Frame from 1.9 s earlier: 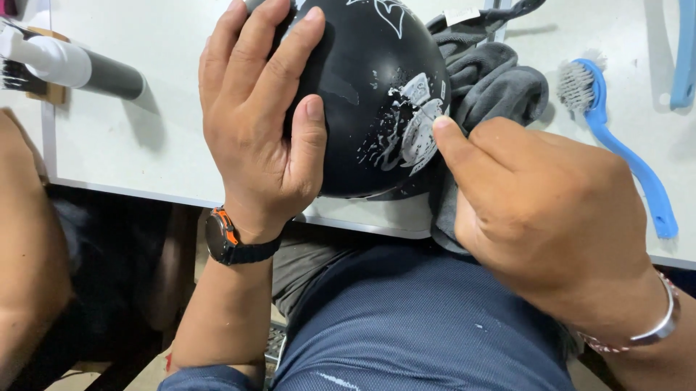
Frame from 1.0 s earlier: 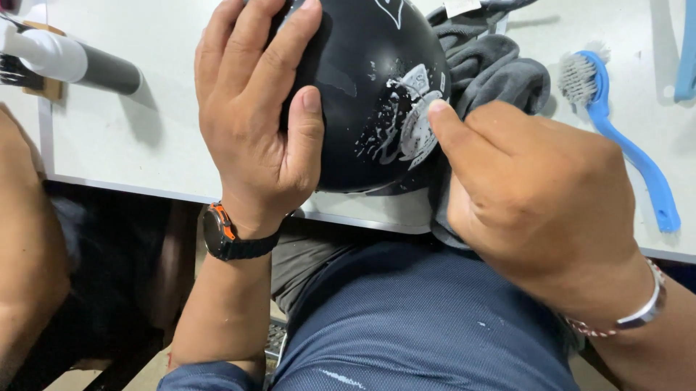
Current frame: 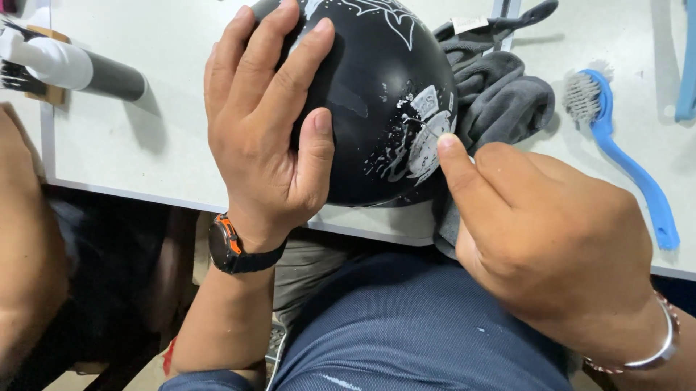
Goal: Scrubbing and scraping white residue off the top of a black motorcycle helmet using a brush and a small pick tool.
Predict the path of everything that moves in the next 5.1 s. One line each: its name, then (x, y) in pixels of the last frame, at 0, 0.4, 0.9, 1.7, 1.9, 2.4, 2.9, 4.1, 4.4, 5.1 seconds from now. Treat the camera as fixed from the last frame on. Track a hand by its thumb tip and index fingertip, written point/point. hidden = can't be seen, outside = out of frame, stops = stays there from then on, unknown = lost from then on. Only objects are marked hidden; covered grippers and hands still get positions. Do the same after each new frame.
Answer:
small pick scraper tool: (445, 136) (440, 126) (442, 129) (446, 143) (438, 134) (439, 126) (441, 121) (448, 137) (451, 148) (461, 135)
right hand: (483, 168)/(449, 148) (491, 164)/(449, 139) (479, 161)/(448, 147) (486, 170)/(451, 155) (476, 164)/(441, 151) (472, 157)/(439, 148) (475, 152)/(444, 144) (484, 166)/(452, 152) (488, 167)/(452, 156) (501, 167)/(460, 147)

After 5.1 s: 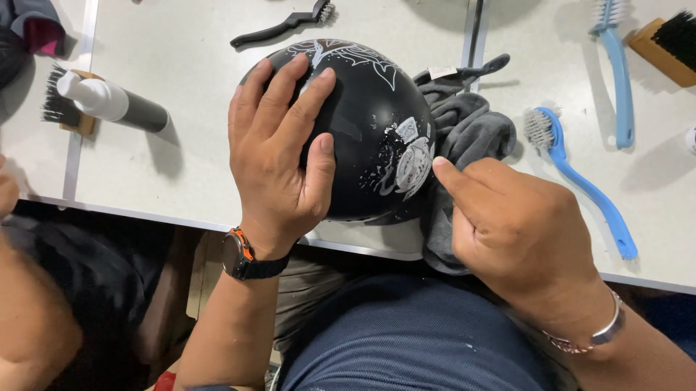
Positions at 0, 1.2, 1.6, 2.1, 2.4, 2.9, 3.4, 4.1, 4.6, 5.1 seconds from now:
small pick scraper tool: (436, 159) (430, 151) (433, 155) (429, 152) (424, 150) (431, 155) (424, 147) (433, 158) (430, 154) (424, 150)
right hand: (471, 184)/(436, 168) (466, 176)/(430, 163) (466, 180)/(430, 164) (467, 177)/(428, 161) (455, 172)/(422, 157) (468, 175)/(428, 160) (458, 169)/(424, 158) (469, 180)/(433, 163) (464, 177)/(427, 159) (459, 175)/(424, 160)

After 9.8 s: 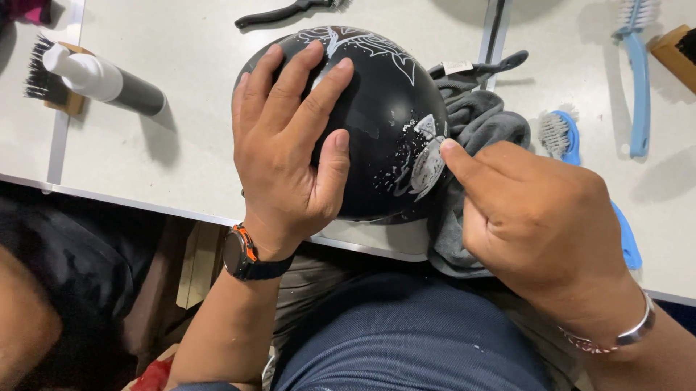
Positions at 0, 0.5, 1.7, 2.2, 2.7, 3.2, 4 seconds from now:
right hand: (485, 170)/(446, 151) (480, 176)/(445, 158) (469, 182)/(436, 151) (466, 182)/(436, 152) (462, 187)/(434, 153) (460, 186)/(433, 152) (477, 165)/(442, 150)

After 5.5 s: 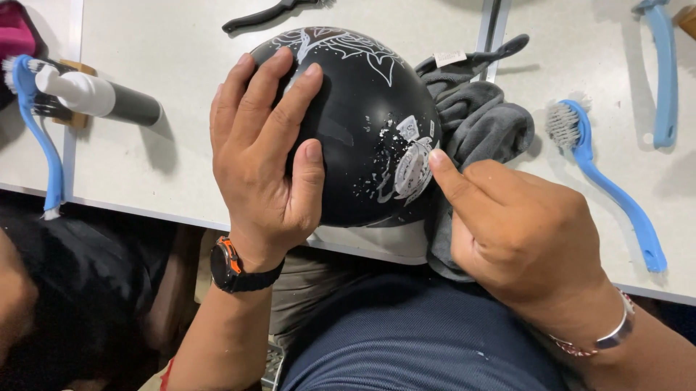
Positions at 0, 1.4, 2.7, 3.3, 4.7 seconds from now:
right hand: (480, 182)/(431, 160) (471, 176)/(427, 153) (473, 179)/(429, 157) (468, 173)/(428, 156) (472, 180)/(431, 156)

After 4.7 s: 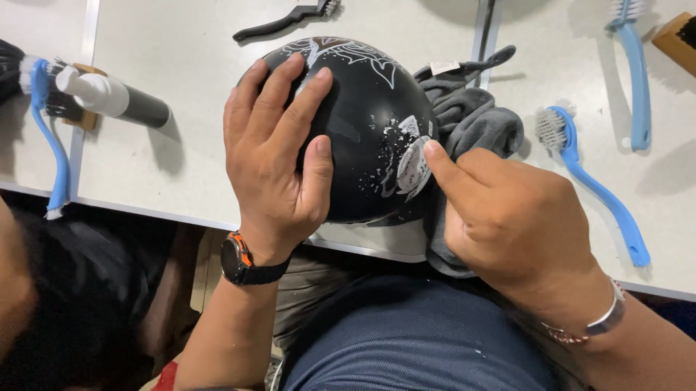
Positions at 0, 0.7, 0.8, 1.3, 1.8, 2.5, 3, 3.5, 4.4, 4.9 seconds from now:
right hand: (468, 177)/(430, 155) (470, 181)/(430, 154) (470, 182)/(429, 155) (470, 178)/(429, 156) (458, 169)/(422, 152) (468, 171)/(429, 148) (472, 176)/(429, 146) (471, 172)/(428, 154) (468, 174)/(429, 152) (462, 164)/(423, 145)

